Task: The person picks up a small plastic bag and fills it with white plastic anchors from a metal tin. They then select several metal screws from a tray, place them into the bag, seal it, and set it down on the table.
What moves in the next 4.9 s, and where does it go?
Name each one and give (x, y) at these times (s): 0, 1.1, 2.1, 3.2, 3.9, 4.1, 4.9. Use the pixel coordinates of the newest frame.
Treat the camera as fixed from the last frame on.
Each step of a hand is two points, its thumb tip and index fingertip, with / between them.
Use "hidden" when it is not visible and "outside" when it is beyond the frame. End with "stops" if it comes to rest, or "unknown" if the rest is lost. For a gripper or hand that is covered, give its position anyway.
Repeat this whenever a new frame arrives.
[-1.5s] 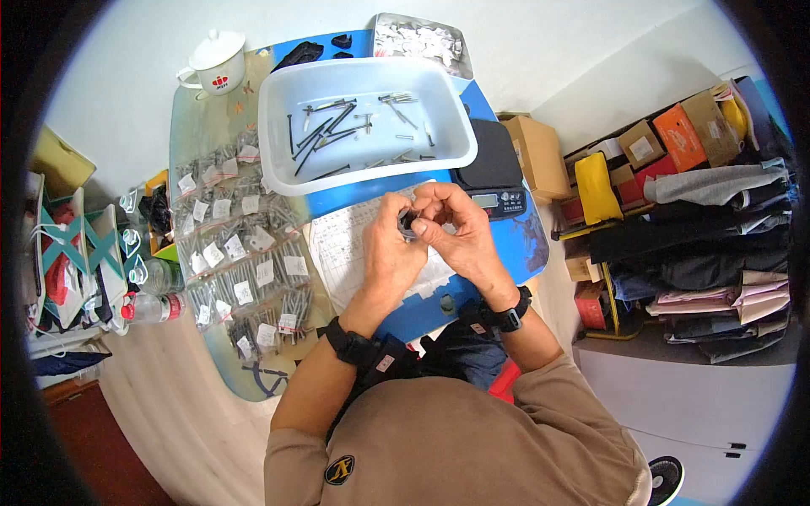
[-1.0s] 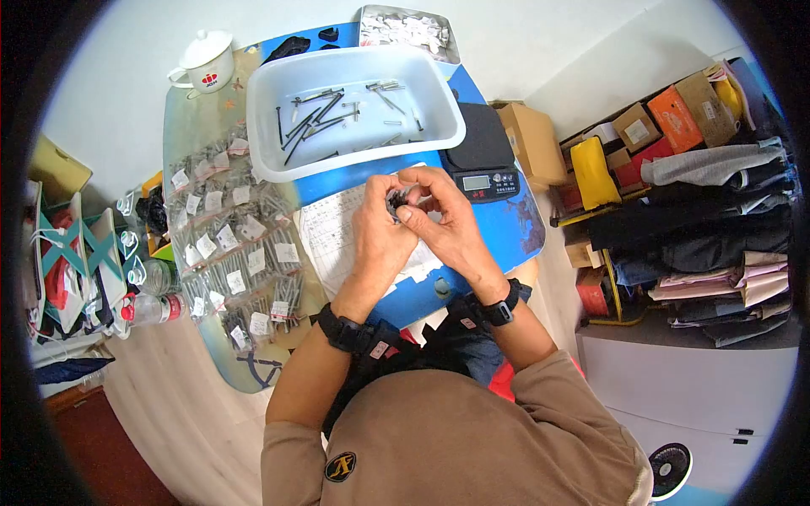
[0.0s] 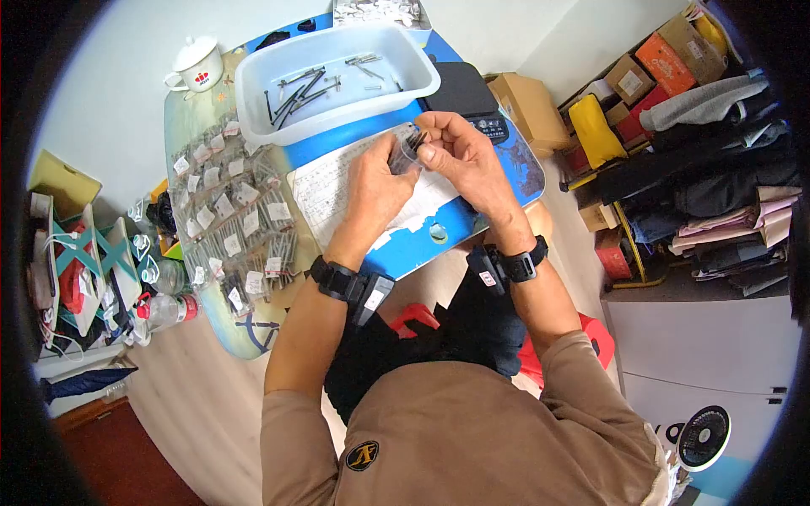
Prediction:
small clear plastic bag of black screws: (405, 151) (366, 130) (361, 133) (368, 132) (371, 138) (379, 137) (381, 138)
long black screw: (302, 121) (302, 121) (283, 122) (360, 76) (384, 109) (391, 115) (410, 115)
left hand: (419, 164)/(407, 152) (362, 138)/(372, 128) (357, 133)/(375, 128) (351, 135)/(369, 125) (351, 133)/(368, 132) (351, 133)/(371, 127) (372, 138)/(372, 125)
right hand: (417, 153)/(413, 132) (398, 83)/(368, 73) (291, 107)/(292, 106) (363, 56)/(358, 49) (395, 92)/(395, 92) (395, 104)/(394, 100) (412, 101)/(422, 107)

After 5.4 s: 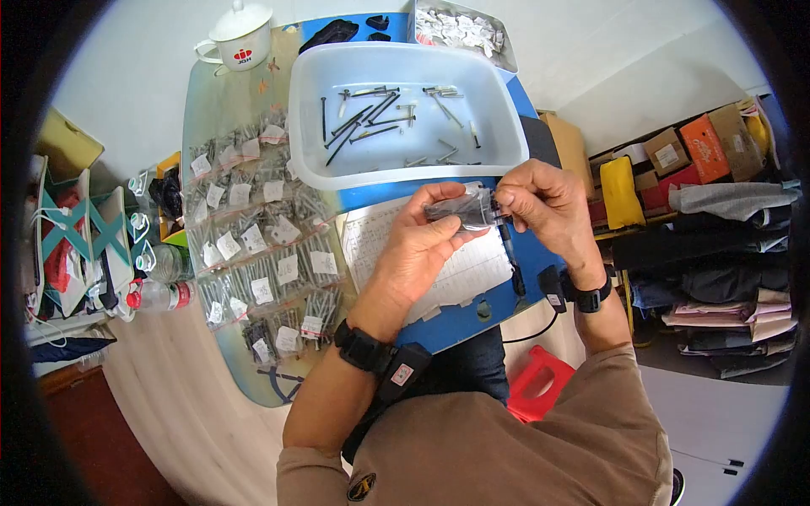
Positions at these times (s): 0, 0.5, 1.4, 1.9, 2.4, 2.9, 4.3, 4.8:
small clear plastic bag of black screws: (461, 210) (452, 204) (444, 199) (448, 204) (450, 202) (449, 202) (445, 201) (450, 204)
long black screw: hidden hidden (381, 110) (500, 175) (499, 180) (478, 183) hidden hidden
long black screw: (375, 133) (375, 133) (375, 133) (375, 133) (375, 133) (375, 133) (401, 119) (497, 199)
left hand: (458, 217)/(461, 188) (452, 209)/(448, 186) (441, 197)/(439, 179) (458, 213)/(447, 184) (439, 207)/(443, 182) (428, 199)/(439, 184) (434, 204)/(437, 179) (432, 208)/(440, 186)
right hand: (494, 200)/(498, 199) (484, 199)/(481, 195) (407, 118)/(407, 112) (510, 154)/(505, 151) (507, 184)/(500, 180) (481, 206)/(478, 194) (430, 126)/(433, 120) (514, 201)/(513, 191)

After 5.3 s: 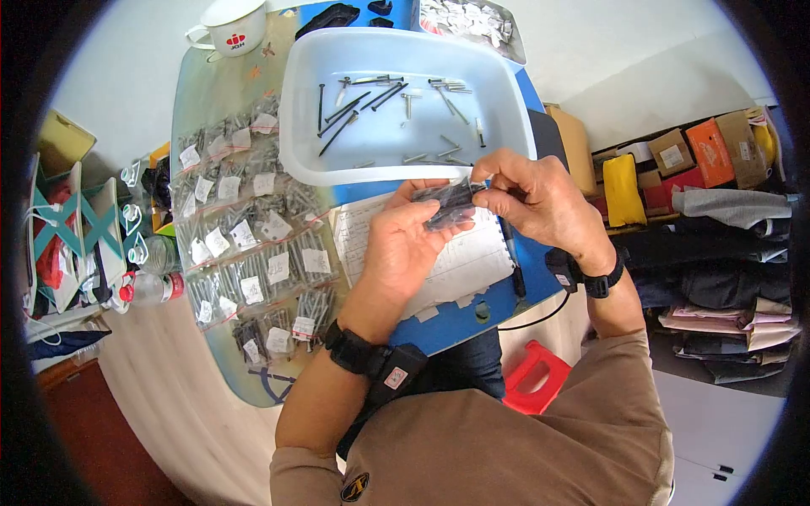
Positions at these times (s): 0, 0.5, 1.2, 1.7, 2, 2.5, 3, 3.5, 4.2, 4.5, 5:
long black screw: (478, 187) (496, 203) (489, 206) (477, 206) hidden hidden hidden hidden hidden hidden hidden
long black screw: (378, 96) (378, 96) (378, 96) (378, 96) (378, 96) (378, 96) (373, 103) (485, 109) (529, 182) (521, 179) (508, 194)
left hand: (430, 202)/(442, 181) (426, 198)/(442, 181) (428, 200)/(442, 180) (428, 200)/(442, 181) (434, 203)/(439, 180) (444, 202)/(442, 175) (440, 200)/(443, 173) (443, 203)/(441, 177) (451, 209)/(447, 184) (447, 206)/(446, 183) (436, 201)/(439, 181)
right hand: (482, 201)/(482, 178) (516, 197)/(519, 177) (510, 196)/(511, 184) (480, 203)/(481, 174) (484, 203)/(480, 178) (443, 112)/(433, 98) (389, 97)/(389, 91) (489, 129)/(481, 91) (527, 182)/(534, 162) (530, 175)/(522, 165) (534, 188)/(522, 184)

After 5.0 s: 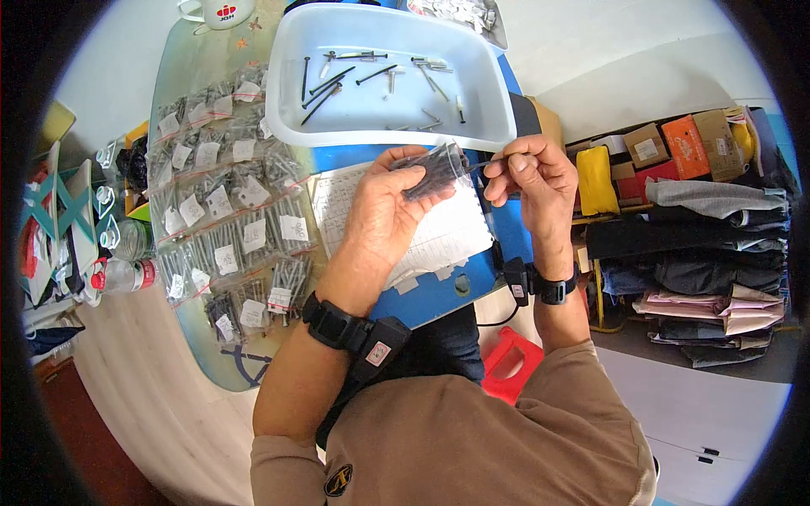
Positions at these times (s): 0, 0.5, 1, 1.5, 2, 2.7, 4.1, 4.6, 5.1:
long black screw: (491, 161) (483, 163) (471, 161) hidden hidden hidden hidden hidden hidden
long black screw: (376, 75) (376, 75) (376, 75) (376, 75) (376, 75) (481, 152) (474, 184) hidden hidden
left hand: (418, 168)/(421, 149) (418, 168)/(420, 150) (418, 169)/(421, 150) (431, 173)/(426, 151) (431, 172)/(424, 150) (420, 168)/(422, 151) (430, 176)/(426, 151) (433, 180)/(429, 152) (440, 186)/(436, 151)
right hand: (517, 155)/(504, 152) (509, 150)/(499, 151) (475, 159)/(467, 155) (473, 164)/(476, 167) (380, 69)/(369, 62) (497, 153)/(495, 149) (481, 182)/(484, 180) (470, 169)/(482, 174) (491, 138)/(482, 150)

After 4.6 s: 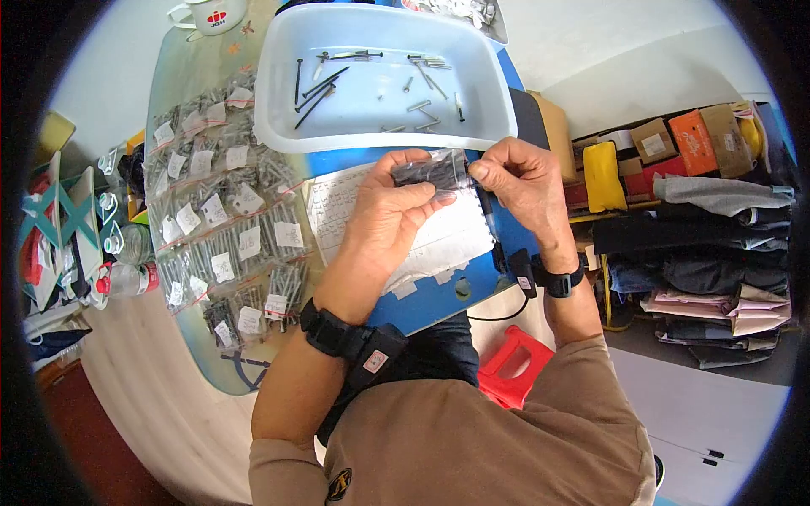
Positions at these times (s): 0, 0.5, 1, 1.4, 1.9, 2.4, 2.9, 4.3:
long black screw: (354, 56) (354, 56) (354, 56) (351, 63) (431, 45) (494, 160) (503, 164) hidden
right hand: (467, 170)/(480, 175) (487, 137)/(480, 150) (374, 48)/(367, 41) (360, 58)/(356, 54) (435, 55)/(427, 42) (518, 157)/(527, 148) (510, 162)/(520, 153) (338, 80)/(325, 76)

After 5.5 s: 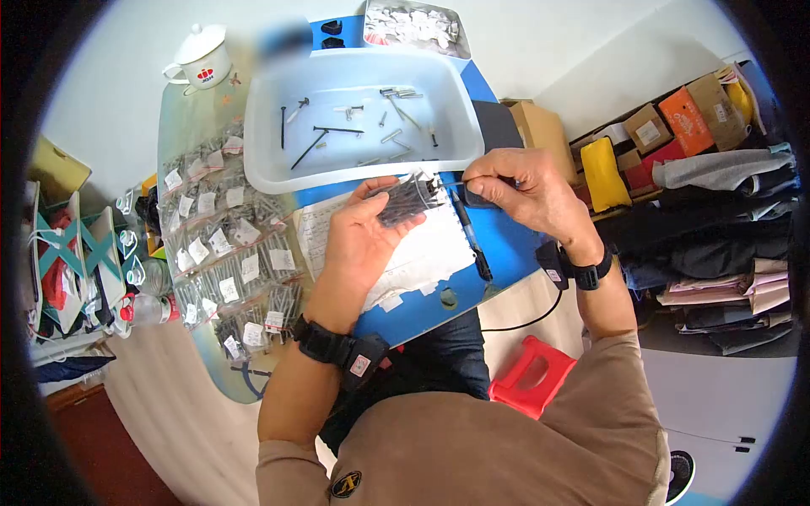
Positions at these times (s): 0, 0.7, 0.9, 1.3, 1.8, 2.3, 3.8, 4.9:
long black screw: (457, 183) (435, 185) (431, 187) hidden hidden hidden hidden hidden
long black screw: (338, 129) (338, 129) (338, 129) (338, 129) (338, 129) (338, 129) (374, 104) (446, 182)
right hand: (475, 186)/(473, 180) (439, 196)/(434, 170) (433, 200)/(427, 174) (448, 202)/(441, 170) (424, 195)/(436, 192) (420, 190)/(445, 188) (395, 115)/(403, 113) (468, 179)/(468, 173)

